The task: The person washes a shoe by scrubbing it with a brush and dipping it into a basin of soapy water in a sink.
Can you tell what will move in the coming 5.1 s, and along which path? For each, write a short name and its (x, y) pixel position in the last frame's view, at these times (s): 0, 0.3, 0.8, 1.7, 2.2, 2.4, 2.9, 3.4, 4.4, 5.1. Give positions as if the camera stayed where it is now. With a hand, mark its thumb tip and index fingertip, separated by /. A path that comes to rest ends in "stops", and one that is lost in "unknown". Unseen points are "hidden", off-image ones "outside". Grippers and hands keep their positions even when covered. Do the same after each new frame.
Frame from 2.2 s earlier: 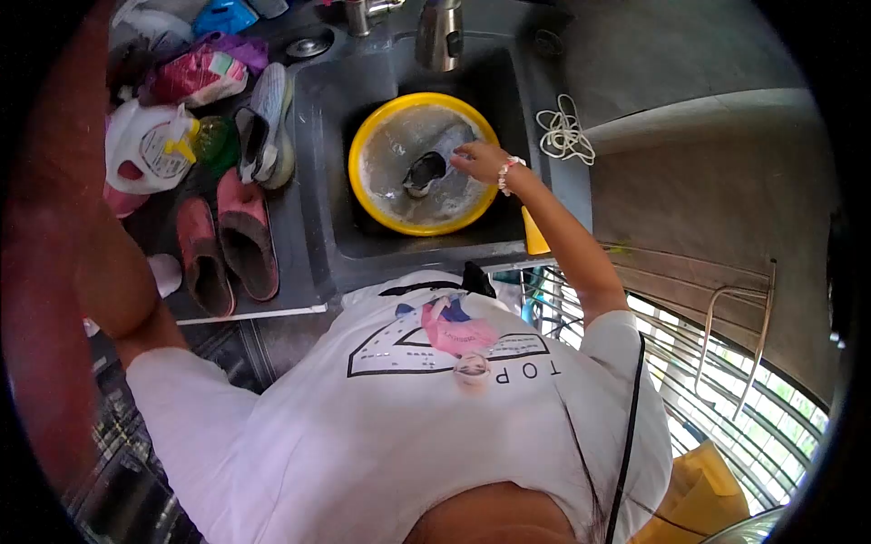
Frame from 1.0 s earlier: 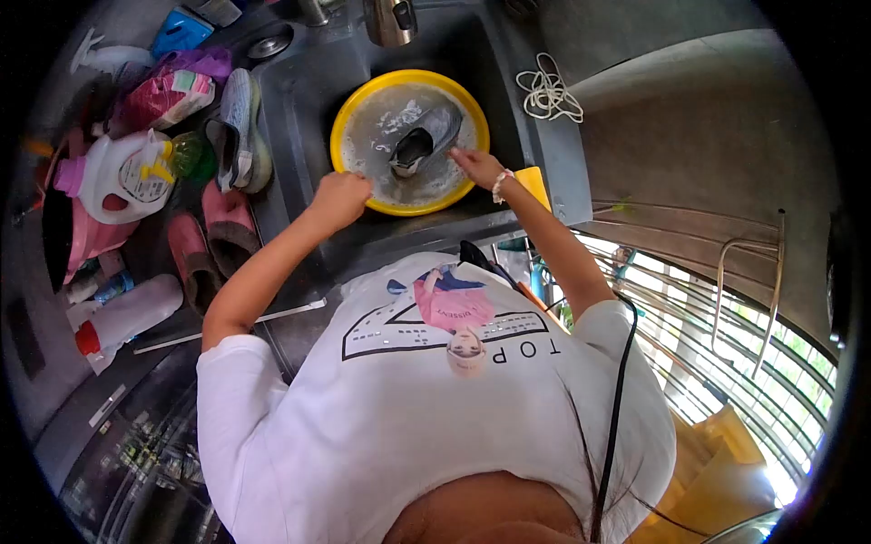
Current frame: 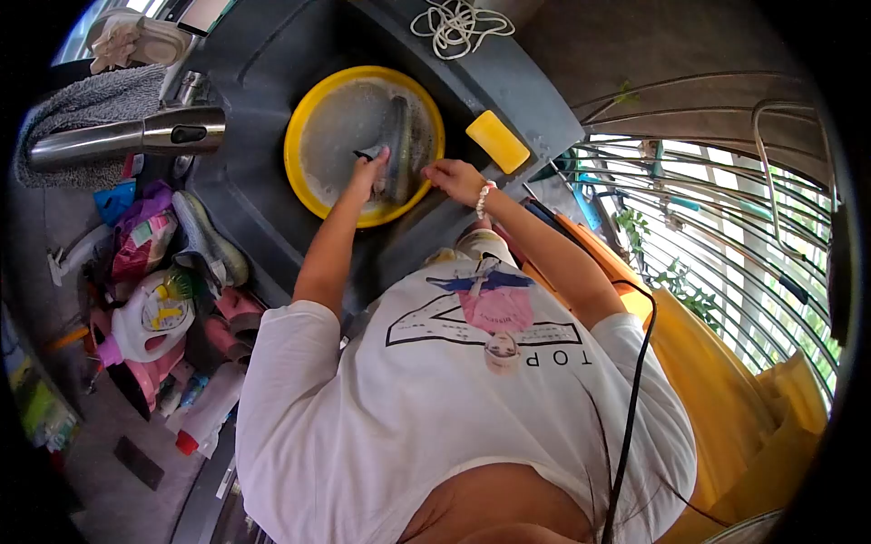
gray knit sneaker: (392, 150) (360, 167) (311, 192) (309, 233) (310, 232) (313, 227) (353, 188) (369, 175) (318, 143) (324, 153)
pink scrub brush: hidden hidden hidden hidden (340, 149) (358, 133) hidden hidden (346, 166) (360, 179)
left hand: (390, 149)/(387, 157) (329, 149)/(359, 150) (292, 202)/(307, 189) (312, 234)/(317, 224) (313, 230)/(320, 225) (315, 222)/(323, 216) (338, 160)/(350, 163) (340, 169)/(345, 162) (309, 169)/(319, 144) (316, 182)/(328, 162)
right hand: (427, 172)/(427, 174) (426, 172)/(426, 172) (370, 177)/(378, 133) (355, 162)/(358, 151) (349, 152)/(360, 147) (365, 143)/(376, 137) (402, 132)/(410, 127) (402, 124)/(407, 117) (365, 172)/(346, 151) (375, 184)/(361, 172)

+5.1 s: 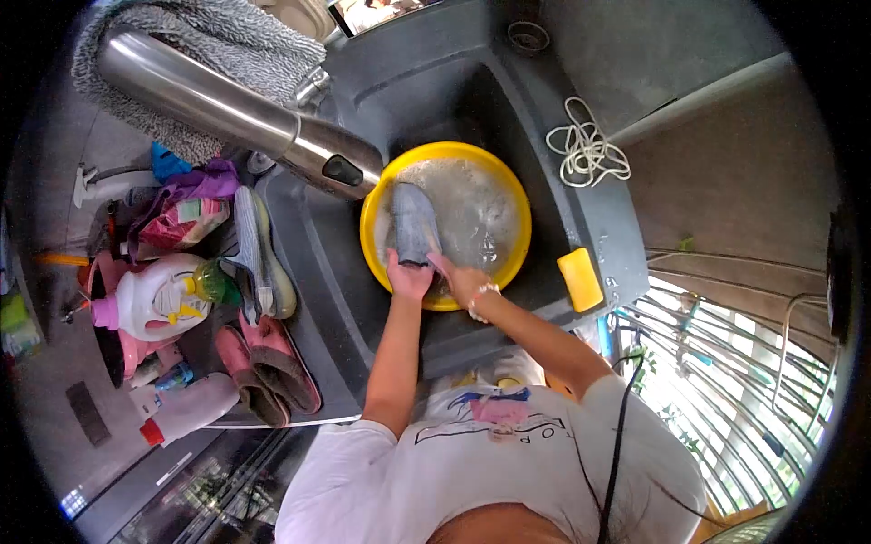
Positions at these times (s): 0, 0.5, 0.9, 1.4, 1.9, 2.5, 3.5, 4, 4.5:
gray knit sneaker: (414, 222) (423, 228) (437, 219) (440, 202) (437, 212) (435, 212) (441, 226) (431, 194) (436, 193)
pink scrub brush: (438, 262) (439, 243) (440, 227) (441, 206) (441, 226) (436, 233) (450, 182) (437, 243) (445, 212)
left hand: (393, 247)/(412, 231) (430, 213)/(427, 214) (424, 209)/(441, 205) (420, 214)/(440, 204) (410, 222)/(438, 213) (406, 219)/(431, 203) (420, 232)/(453, 213) (387, 215)/(422, 195) (408, 219)/(440, 200)
right hand: (451, 274)/(440, 255) (473, 225)/(468, 204) (437, 209)/(439, 205) (452, 225)/(442, 199) (454, 240)/(442, 212) (452, 257)/(440, 226) (463, 208)/(459, 178) (451, 269)/(439, 238) (461, 238)/(451, 205)

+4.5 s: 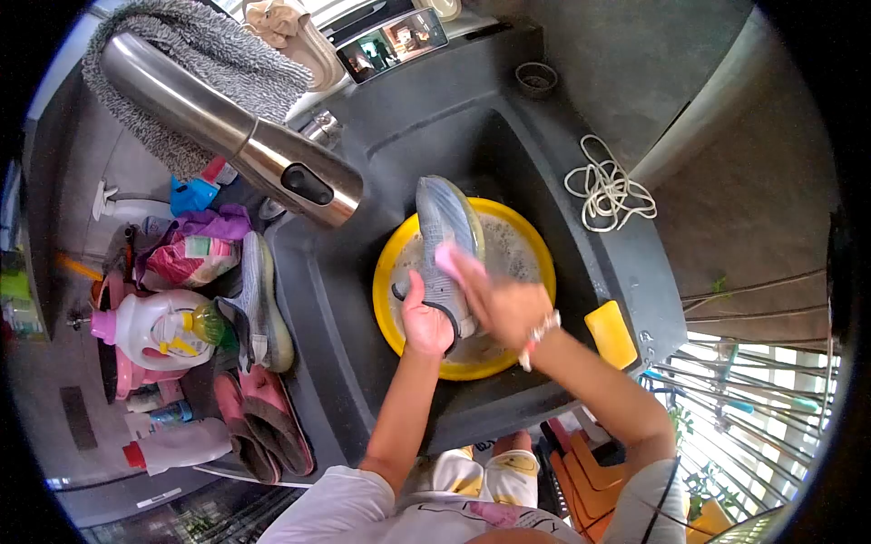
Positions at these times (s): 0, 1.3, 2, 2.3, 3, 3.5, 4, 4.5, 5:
gray knit sneaker: (448, 248) (449, 262) (463, 289) stops
pink scrub brush: (452, 261) (448, 305) (621, 328) (626, 354) (611, 320) (619, 342) (606, 325) (628, 320) (624, 307)
left hand: (412, 271)/(449, 250) (409, 267)/(442, 250) (527, 317)/(500, 298) (621, 371)/(609, 303) (619, 368)/(604, 303) (610, 392)/(582, 310) (614, 354)/(605, 313) (611, 349)/(597, 314) (618, 338)/(603, 318)
right hand: (470, 291)/(458, 253) (466, 331)/(456, 298) (636, 348)/(634, 319) (639, 370)/(633, 348) (634, 336)/(623, 311) (637, 358)/(629, 330) (615, 347)/(615, 319) (635, 340)/(634, 311) (632, 328)/(631, 301)

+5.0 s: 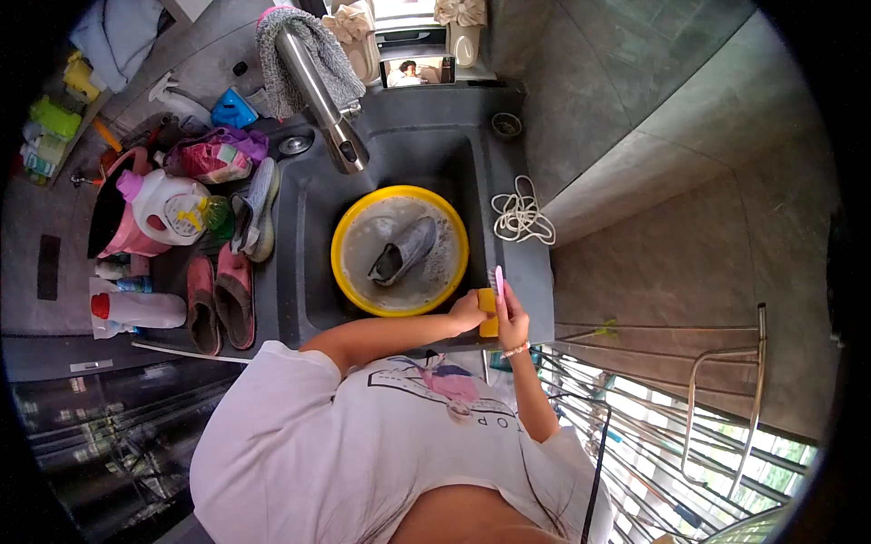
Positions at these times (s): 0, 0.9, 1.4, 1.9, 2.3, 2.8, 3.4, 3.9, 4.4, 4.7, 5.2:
gray knit sneaker: (404, 250) (404, 250) (404, 250) (404, 250) (399, 251) (388, 240) (375, 218) (386, 229) (375, 220) (378, 215) (377, 222)
pink scrub brush: (498, 284) (521, 297) (510, 294) (503, 288) (489, 281) (474, 192) (402, 235) (368, 228) (368, 183) (364, 186) (373, 188)
left hand: (494, 311)/(488, 296) (487, 301)/(479, 295) (490, 307)/(472, 297) (426, 270)/(407, 262) (390, 276)/(379, 265) (379, 235)/(392, 241) (323, 206)/(361, 202) (344, 223)/(373, 218) (338, 207)/(362, 198) (344, 212)/(362, 203) (347, 212)/(368, 205)
right hand: (499, 299)/(505, 284) (521, 309)/(523, 301) (511, 307)/(513, 296) (505, 304)/(508, 291) (491, 296)/(494, 284) (495, 213)/(481, 193) (422, 251)/(409, 234) (392, 249)/(367, 233) (377, 207)/(370, 184) (374, 216)/(365, 189) (382, 205)/(377, 183)

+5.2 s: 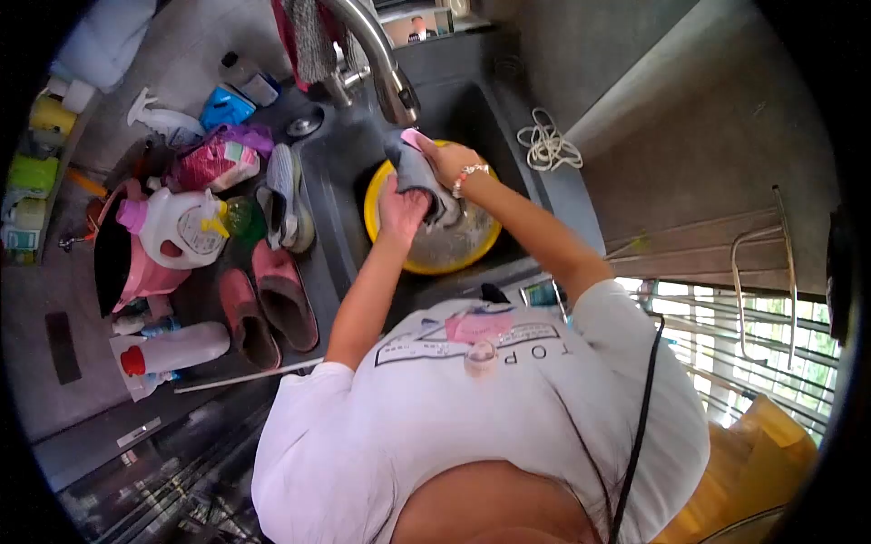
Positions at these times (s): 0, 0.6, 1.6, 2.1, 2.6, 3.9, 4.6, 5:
gray knit sneaker: (419, 177) (440, 169) (422, 192) (407, 186) (401, 177) (429, 134) (433, 175) (445, 176)
pink scrub brush: (415, 140) hidden (445, 160) (435, 187) (431, 167) (407, 139) (435, 167) (452, 137)
left hand: (391, 171)/(413, 159) (407, 171)/(431, 157) (425, 151)/(449, 149) (409, 140)/(440, 143) (399, 145)/(425, 145) (396, 151)/(409, 139) (388, 174)/(426, 165) (410, 174)/(437, 166)
right hand: (429, 155)/(418, 134) (461, 158)/(437, 168) (460, 178)/(447, 150) (451, 205)/(436, 176) (441, 183)/(432, 157) (417, 161)/(409, 137) (448, 188)/(440, 163) (464, 155)/(458, 128)

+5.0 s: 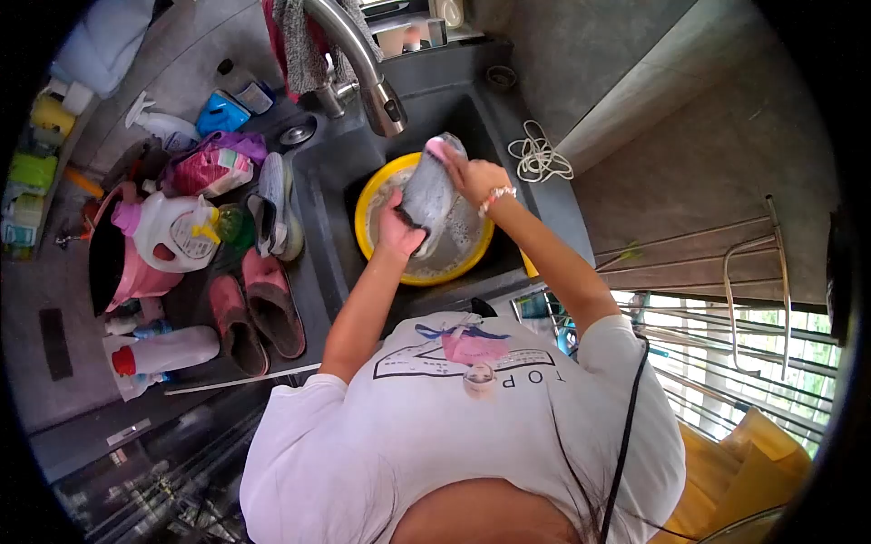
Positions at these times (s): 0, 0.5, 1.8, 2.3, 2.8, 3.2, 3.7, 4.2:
gray knit sneaker: (433, 188) (437, 188) (395, 217) (397, 209) (387, 209) (394, 210) (416, 214) (411, 205)
pink scrub brush: (440, 150) (405, 210) (405, 199) (444, 175) (427, 178) (403, 221) (482, 182) (479, 170)
left hand: (397, 185)/(424, 178) (395, 188)/(420, 179) (427, 216)/(428, 234) (429, 221)/(424, 235) (427, 229)/(430, 236) (434, 232)/(441, 225) (436, 236)/(427, 243) (376, 211)/(401, 200)
right hand: (451, 167)/(446, 140) (423, 230)/(412, 204) (417, 215)/(418, 206) (456, 194)/(450, 172) (439, 195)/(429, 172) (431, 225)/(418, 199) (452, 200)/(456, 210) (445, 194)/(451, 200)

